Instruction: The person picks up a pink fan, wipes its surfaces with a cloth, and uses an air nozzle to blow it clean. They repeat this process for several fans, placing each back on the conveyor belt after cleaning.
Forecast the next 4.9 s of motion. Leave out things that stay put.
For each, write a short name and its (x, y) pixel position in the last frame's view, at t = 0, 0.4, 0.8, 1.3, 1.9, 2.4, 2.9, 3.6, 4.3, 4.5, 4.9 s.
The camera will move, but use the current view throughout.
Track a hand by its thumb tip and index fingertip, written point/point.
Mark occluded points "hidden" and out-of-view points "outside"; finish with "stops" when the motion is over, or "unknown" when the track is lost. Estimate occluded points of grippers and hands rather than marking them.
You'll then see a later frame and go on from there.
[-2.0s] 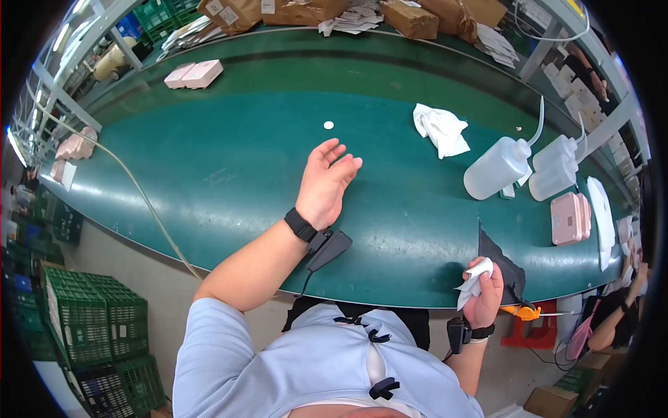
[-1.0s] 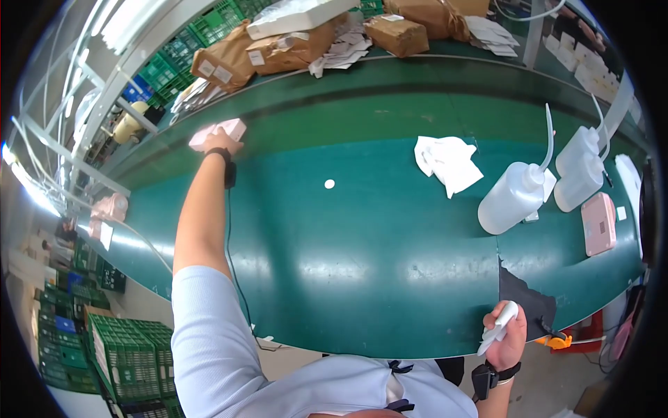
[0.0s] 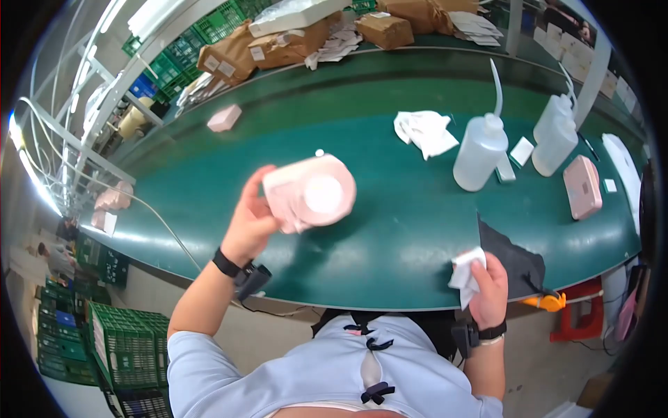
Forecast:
pink fan: (310, 193) (368, 257) (373, 269) (385, 265) (378, 286) (377, 302) (358, 304) (351, 276) (339, 234) (345, 227) (306, 216)
white wiping cloth: (467, 274) (461, 265) (419, 259) (401, 270) (370, 275) (362, 282) (389, 249) (335, 259) (411, 204) (330, 239) (415, 236)
left hand: (279, 216)/(268, 163) (330, 274)/(347, 221) (348, 278)/(359, 208) (367, 274)/(372, 234) (359, 297)/(364, 250) (361, 298)/(360, 260) (352, 302)/(348, 252) (320, 221)/(364, 222) (333, 219)/(356, 214) (340, 226)/(361, 216) (324, 201)/(363, 199)
right hand: (478, 263)/(470, 253) (461, 278)/(468, 256) (408, 283)/(425, 242) (394, 295)/(408, 246) (363, 364)/(354, 299) (351, 358)/(356, 289) (376, 333)/(382, 255) (344, 329)/(338, 269) (415, 234)/(421, 187) (346, 272)/(334, 244) (419, 271)/(420, 250)

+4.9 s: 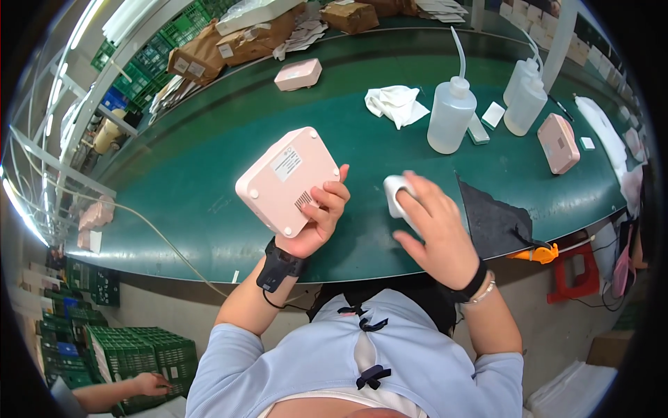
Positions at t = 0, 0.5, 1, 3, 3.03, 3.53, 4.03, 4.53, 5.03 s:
pink fan: (289, 182) (296, 174) (285, 178) (380, 202) (382, 204) (485, 268) (606, 214) (593, 200) (577, 157)
pink fan: (299, 74) (299, 74) (299, 74) (299, 74) (299, 74) (299, 74) (299, 74) (438, 46) (427, 42)
white wiping cloth: (398, 196) (413, 182) stops
orange air blow gun: (541, 254) (541, 254) (553, 275) (547, 252) stops
left hand: (304, 176)/(343, 169) (303, 168)/(339, 168) (298, 171)/(331, 162) (350, 184)/(367, 176) (354, 187)/(371, 179) (410, 228)/(431, 222) (324, 100)/(313, 99) (424, 73)/(421, 48) (405, 59)/(402, 46)
right hand: (407, 231)/(404, 209) (526, 265)/(523, 257) (542, 269)/(537, 259) (477, 269)/(482, 262) (474, 272)/(482, 260) (497, 283)/(510, 270) (599, 237)/(609, 230) (589, 232)/(598, 220) (573, 180)/(580, 178)

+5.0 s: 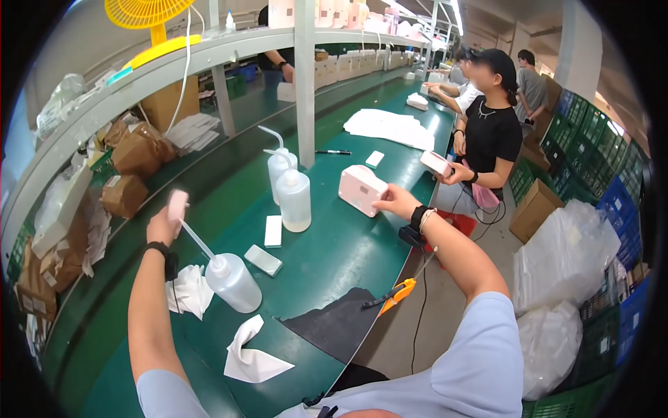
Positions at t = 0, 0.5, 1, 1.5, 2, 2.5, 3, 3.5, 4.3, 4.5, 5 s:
pink fan: (362, 190) (348, 195) stops
pink fan: (176, 207) (93, 302) outside outside outside outside outside outside outside outside outside
white wiping cloth: (254, 354) (254, 354) (254, 354) (248, 360) (192, 386) (168, 413) outside (196, 392) (183, 390) (182, 408) outside
left hand: (174, 224)/(165, 210) (87, 313)/(91, 296) (121, 415)/(125, 385) (153, 404)/(165, 379) (158, 406)/(180, 392) (161, 410)/(175, 392) (171, 401)/(181, 385) (184, 416)/(212, 404) (157, 414)/(196, 391) (163, 416)/(190, 391) outside/(186, 388)
right hand: (373, 204)/(379, 193) (517, 257)/(511, 254) (306, 382)/(283, 363) (255, 349)/(248, 344) (208, 381)/(193, 377) (181, 408)/(164, 404) outside (195, 381)/(185, 375) (210, 408)/(181, 376) outside outside

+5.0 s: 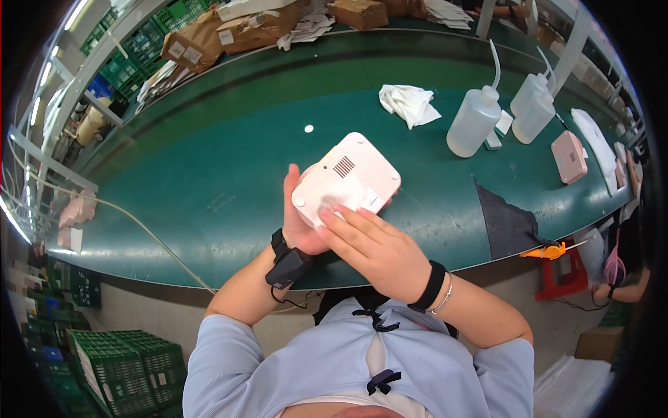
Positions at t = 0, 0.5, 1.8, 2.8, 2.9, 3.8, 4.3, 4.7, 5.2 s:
pink fan: (345, 183) (327, 182) (307, 181) (276, 200) (252, 221) (176, 315) (251, 270) (380, 217) (422, 219)
white wiping cloth: (347, 204) (370, 182) (328, 201) (431, 217) stops
orange air blow gun: (550, 251) (550, 251) (550, 251) (559, 252) (568, 256) (362, 343) (546, 280) (530, 259) (530, 259)
left hand: (291, 167)/(355, 163) (278, 177)/(342, 151) (249, 181)/(326, 137) (266, 247)/(282, 178) (266, 281)/(235, 196) (182, 362)/(159, 308) (223, 329)/(289, 250) (398, 280)/(403, 190) (416, 251)/(478, 250)
right hand: (344, 268)/(327, 227) (382, 210)/(364, 193) (342, 239)/(323, 231) (548, 249)/(542, 241) (546, 254)/(539, 239) (380, 340)/(390, 323) (531, 274)/(533, 258) (489, 253)/(486, 248) (468, 248)/(460, 216)

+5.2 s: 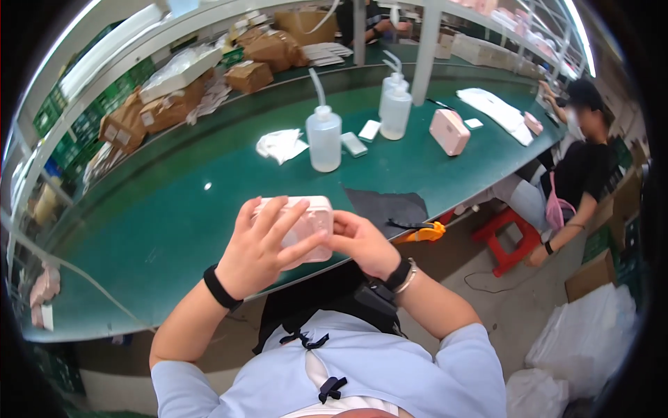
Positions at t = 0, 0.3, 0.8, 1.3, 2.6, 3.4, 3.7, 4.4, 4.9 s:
pink fan: (295, 229) (330, 219) (502, 141) (471, 132) stops
white wiping cloth: (306, 226) (306, 226) (306, 226) (306, 226) (312, 232) (322, 262) (310, 255) (387, 251) (369, 226)
left hand: (286, 252)/(320, 229) (316, 239)/(304, 187) (265, 282)/(267, 237) (184, 283)/(175, 268) (180, 283)/(175, 279) (309, 264)/(310, 249) (301, 253)/(297, 247) (205, 194)/(212, 193) (204, 201)/(211, 201)
right hand: (328, 236)/(320, 215) (376, 231)/(368, 205) (516, 153)/(504, 150) (481, 147)/(475, 141) (316, 237)/(320, 233) (329, 244)/(319, 231) (326, 253)/(322, 244) (392, 242)/(389, 246) (381, 209)/(373, 209)

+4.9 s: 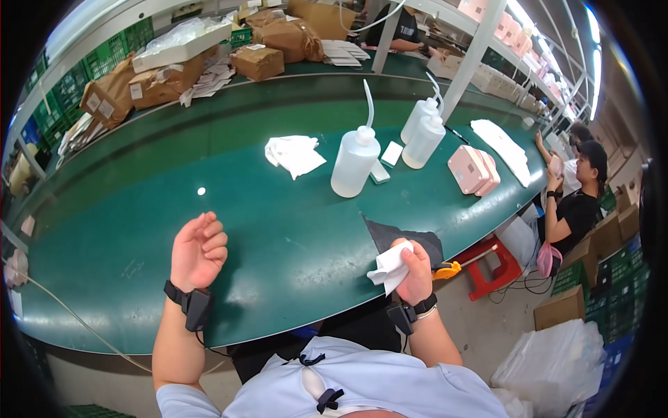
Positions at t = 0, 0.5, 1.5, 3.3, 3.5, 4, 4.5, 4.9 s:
white wiping cloth: (391, 268) (389, 271) (391, 274) (381, 259) (379, 252) (367, 252) (379, 265) (387, 267)
left hand: (203, 215)/(212, 217) (226, 226)/(235, 227) (218, 223)/(228, 225) unknown
right hand: (406, 251)/(397, 249) (393, 257)/(388, 249) (397, 259)/(385, 257) (402, 252)/(382, 240) (401, 247)/(381, 232) (397, 247)/(374, 231) (396, 255)/(384, 240) (390, 262)/(386, 242)

